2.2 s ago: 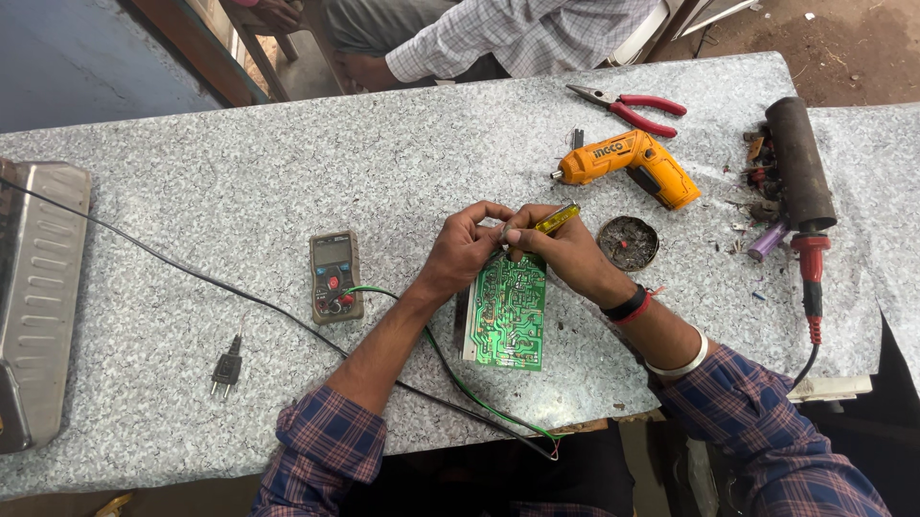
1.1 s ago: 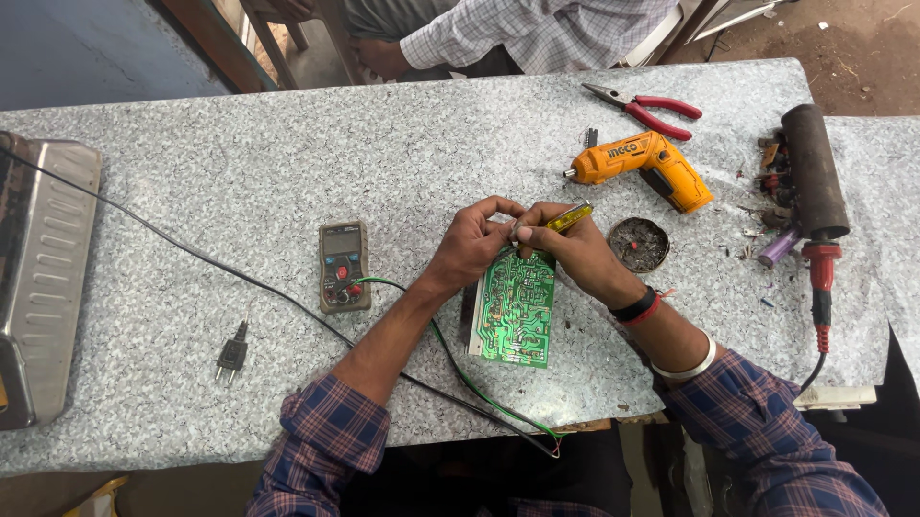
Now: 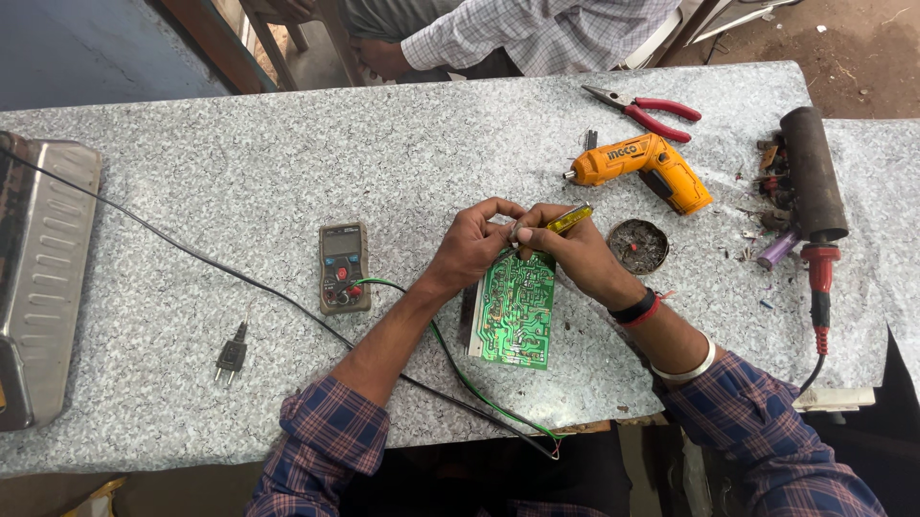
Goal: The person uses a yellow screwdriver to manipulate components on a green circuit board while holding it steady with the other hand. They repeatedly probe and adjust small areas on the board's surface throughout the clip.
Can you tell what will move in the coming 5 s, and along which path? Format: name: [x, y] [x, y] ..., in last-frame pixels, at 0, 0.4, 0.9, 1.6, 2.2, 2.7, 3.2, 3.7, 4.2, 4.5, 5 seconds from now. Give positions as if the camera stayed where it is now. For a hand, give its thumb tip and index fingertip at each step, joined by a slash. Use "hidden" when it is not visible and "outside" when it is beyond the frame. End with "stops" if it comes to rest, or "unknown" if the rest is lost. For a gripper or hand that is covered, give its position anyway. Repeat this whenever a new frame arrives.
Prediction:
yellow screwdriver: [561, 221] [561, 222] [562, 222] [557, 228] [546, 247] stops
green circuit board: [515, 309] [513, 309] [514, 309] [498, 288] stops
left hand: [515, 227]/[525, 218] [514, 227]/[523, 217] [515, 223]/[524, 216] [429, 178]/[501, 202] [424, 186]/[500, 207] stops
right hand: [524, 233]/[519, 241] [524, 233]/[519, 239] [523, 233]/[520, 239] [527, 229]/[511, 229] [518, 253]/[499, 247] [511, 250]/[493, 248] stops

